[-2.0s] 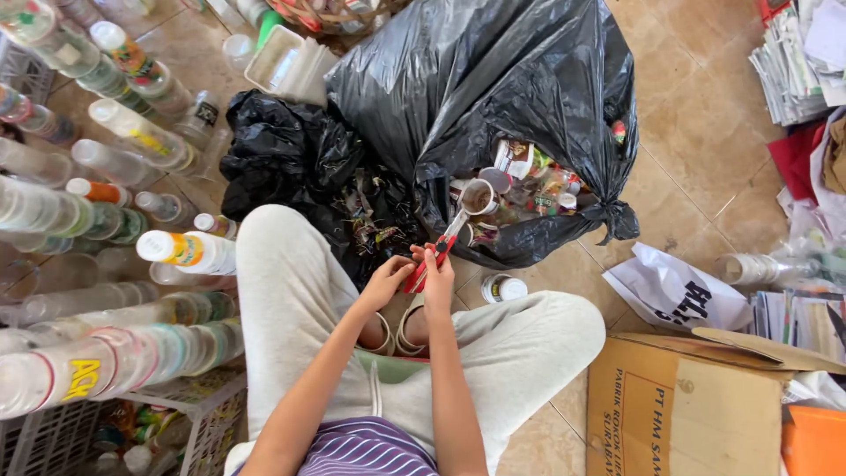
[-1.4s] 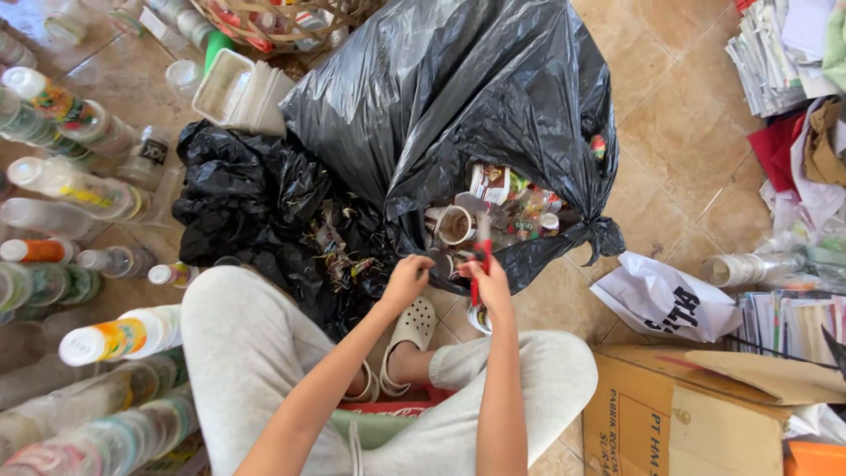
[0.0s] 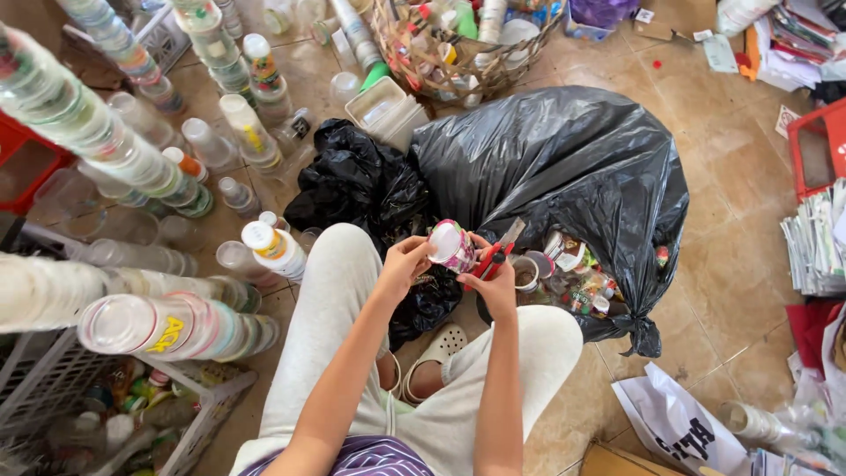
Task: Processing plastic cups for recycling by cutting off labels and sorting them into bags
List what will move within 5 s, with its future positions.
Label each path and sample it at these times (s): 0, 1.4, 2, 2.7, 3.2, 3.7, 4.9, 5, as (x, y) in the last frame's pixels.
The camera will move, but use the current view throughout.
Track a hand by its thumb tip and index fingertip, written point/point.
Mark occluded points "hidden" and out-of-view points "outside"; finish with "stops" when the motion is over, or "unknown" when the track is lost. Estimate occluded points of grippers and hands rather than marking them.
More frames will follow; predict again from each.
red utility knife: (496, 254) (490, 291) (486, 277) (503, 290) (509, 266) (507, 266) (515, 264) (514, 264)
white plastic cup with purple label: (452, 247) (457, 274) (449, 287) (445, 275) (449, 260) stops
left hand: (435, 248)/(434, 244) (479, 299)/(466, 260) (469, 295)/(462, 270) (451, 292)/(457, 253) (442, 283)/(428, 234) (444, 266)/(438, 240) (428, 252)/(434, 234) (425, 248)/(432, 233)
right hand: (456, 280)/(481, 265) (456, 293)/(480, 287) (444, 299)/(470, 275) (475, 282)/(487, 290) (477, 266)/(490, 264) (480, 267)/(491, 271) (481, 269)/(503, 267) (477, 266)/(500, 268)

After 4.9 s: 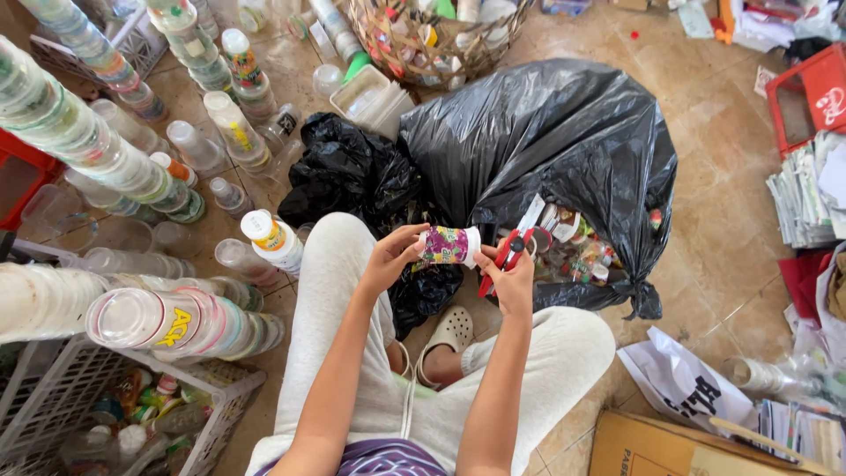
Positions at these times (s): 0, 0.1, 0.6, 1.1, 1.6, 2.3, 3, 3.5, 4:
red utility knife: (510, 249) (509, 248) (515, 214) (531, 210) (536, 211) (531, 216) (533, 215) (527, 229) (528, 228)
white plastic cup with purple label: (448, 246) (446, 246) (463, 210) (482, 204) (480, 212) (479, 213) (488, 211) (479, 222) (478, 224)
left hand: (422, 243)/(427, 225) (420, 239)/(425, 223) (443, 187)/(450, 183) (459, 195)/(464, 183) (459, 199)/(462, 194) (460, 202)/(464, 194) (465, 204)/(465, 191) (463, 220)/(463, 199) (467, 232)/(460, 198)
right hand: (476, 256)/(498, 253) (473, 253)/(495, 253) (469, 234)/(498, 217) (488, 223)/(513, 210) (491, 225)/(520, 216) (493, 221)/(515, 217) (510, 210)/(522, 217) (486, 250)/(513, 238) (487, 250)/(511, 240)

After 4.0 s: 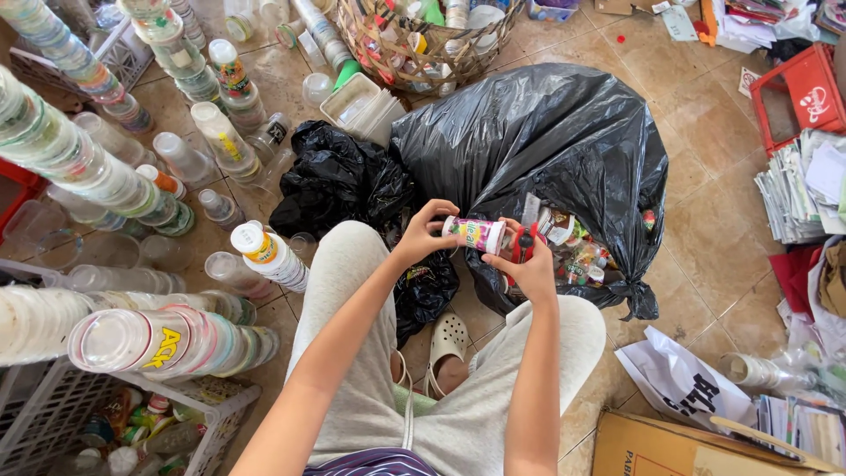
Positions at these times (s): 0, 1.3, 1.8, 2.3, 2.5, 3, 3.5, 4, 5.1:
red utility knife: (525, 238) (497, 250) (462, 254) (457, 257) (479, 248) (477, 230) (488, 225) (461, 225) (465, 228)
white plastic cup with purple label: (475, 234) (446, 236) (444, 243) (431, 241) (418, 240) (441, 245) (443, 231) (431, 217) (428, 226)
left hand: (463, 242)/(456, 208) (452, 234)/(448, 214) (437, 243)/(453, 225) (425, 249)/(437, 229) (418, 264)/(418, 228) (447, 266)/(443, 226) (464, 250)/(455, 220) (429, 200)/(424, 194) (441, 218)/(435, 209)
right hand: (484, 261)/(509, 250) (511, 242)/(492, 284) (462, 261)/(473, 268) (465, 260)/(467, 276) (468, 257)/(482, 277) (451, 248)/(465, 240) (460, 222)/(471, 225) (443, 246)/(445, 225) (440, 244)/(449, 239)

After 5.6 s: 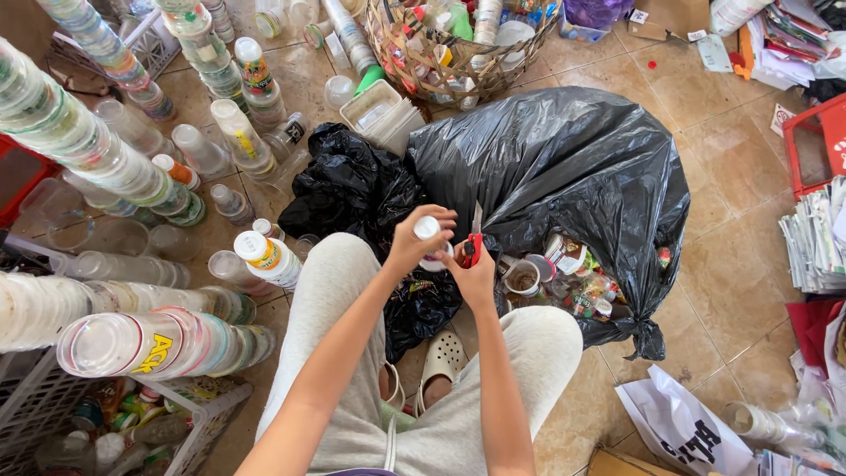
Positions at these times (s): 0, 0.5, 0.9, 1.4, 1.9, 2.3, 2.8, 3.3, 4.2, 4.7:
red utility knife: (473, 243) (478, 239) (511, 241) (516, 251) (504, 255) (524, 253) (513, 258) (474, 259) (484, 241) (466, 247)
white plastic cup with purple label: (431, 242) (426, 241) (445, 214) (452, 241) (448, 244) (467, 237) (458, 212) (434, 211) (443, 206) (424, 206)
left hand: (455, 235)/(445, 212) (451, 235)/(437, 204) (443, 170)/(434, 174) (438, 208)/(447, 222) (446, 209)/(458, 216) (428, 196)/(444, 209) (481, 232)/(467, 199) (456, 216)/(442, 198) (466, 209)/(433, 197) (447, 206)/(415, 191)
right hand: (435, 252)/(457, 257) (444, 244)/(467, 251) (485, 236)/(493, 249) (481, 246)/(501, 261) (474, 252)/(490, 266) (489, 247)/(507, 262) (487, 256)/(489, 254) (471, 266)/(477, 257) (481, 241)/(492, 217) (464, 252)/(471, 225)

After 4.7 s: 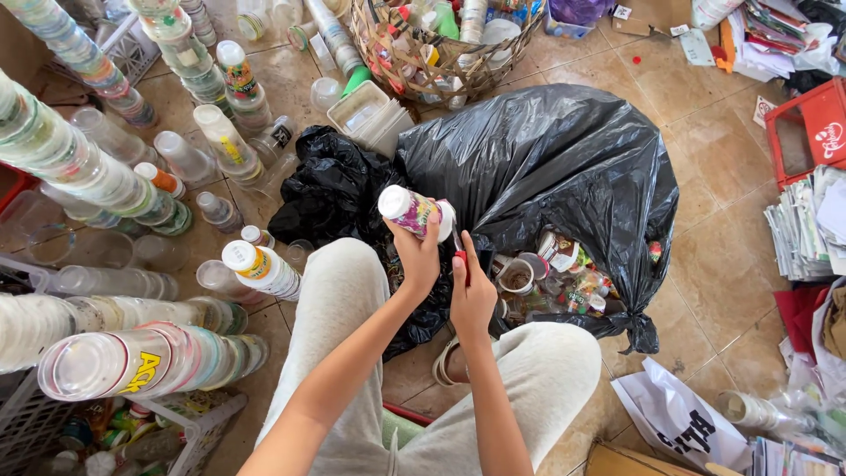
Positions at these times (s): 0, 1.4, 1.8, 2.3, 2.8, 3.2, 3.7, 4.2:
white plastic cup with purple label: (416, 213) (431, 221) (432, 221) (429, 219) (429, 212) (424, 210) (431, 215) (439, 224)
left hand: (440, 213)/(407, 198) (452, 225)/(421, 210) (455, 226)/(425, 212) (451, 222)/(420, 208) (461, 227)/(424, 199) (457, 218)/(422, 189) (457, 218)/(433, 194) (462, 226)/(431, 193)
right hand: (459, 259)/(465, 231) (471, 252)/(476, 228) (470, 254)/(475, 229) (468, 258)/(472, 234) (470, 257)/(473, 231) (466, 258)/(470, 232) (466, 262)/(473, 236) (479, 258)/(479, 233)

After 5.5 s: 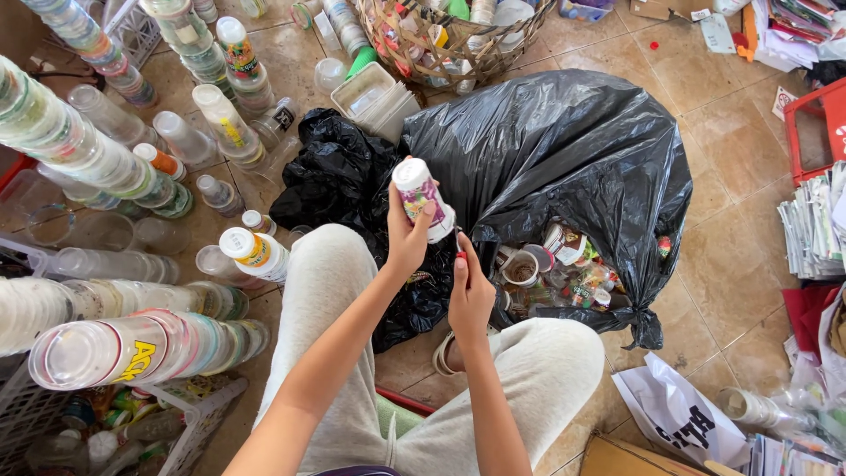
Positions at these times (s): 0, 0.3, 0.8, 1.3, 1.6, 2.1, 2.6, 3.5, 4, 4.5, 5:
red utility knife: (460, 251) (453, 260) (458, 256) (477, 245) (487, 253) (491, 240) (491, 243) (494, 234) (473, 237) (465, 234) (464, 245)
white plastic cup with purple label: (422, 198) (417, 201) (426, 211) (436, 216) (433, 209) (450, 219) (439, 205) (436, 203) (420, 203) (407, 194) (418, 213)
left hand: (436, 204)/(411, 164) (443, 204)/(409, 172) (452, 215)/(418, 182) (459, 220)/(429, 186) (456, 219)/(430, 180) (471, 236)/(457, 191) (454, 211)/(443, 179) (463, 224)/(446, 198) (451, 223)/(433, 194) (433, 195)/(410, 178) (448, 203)/(420, 199)
right hand: (464, 261)/(464, 235) (453, 267)/(454, 240) (462, 263)/(463, 235) (480, 249)/(479, 228) (481, 248)/(468, 241) (470, 235)/(467, 237) (473, 232)/(468, 232) (480, 221)/(478, 225) (451, 238)/(457, 236) (466, 238)/(449, 242) (471, 250)/(458, 259)

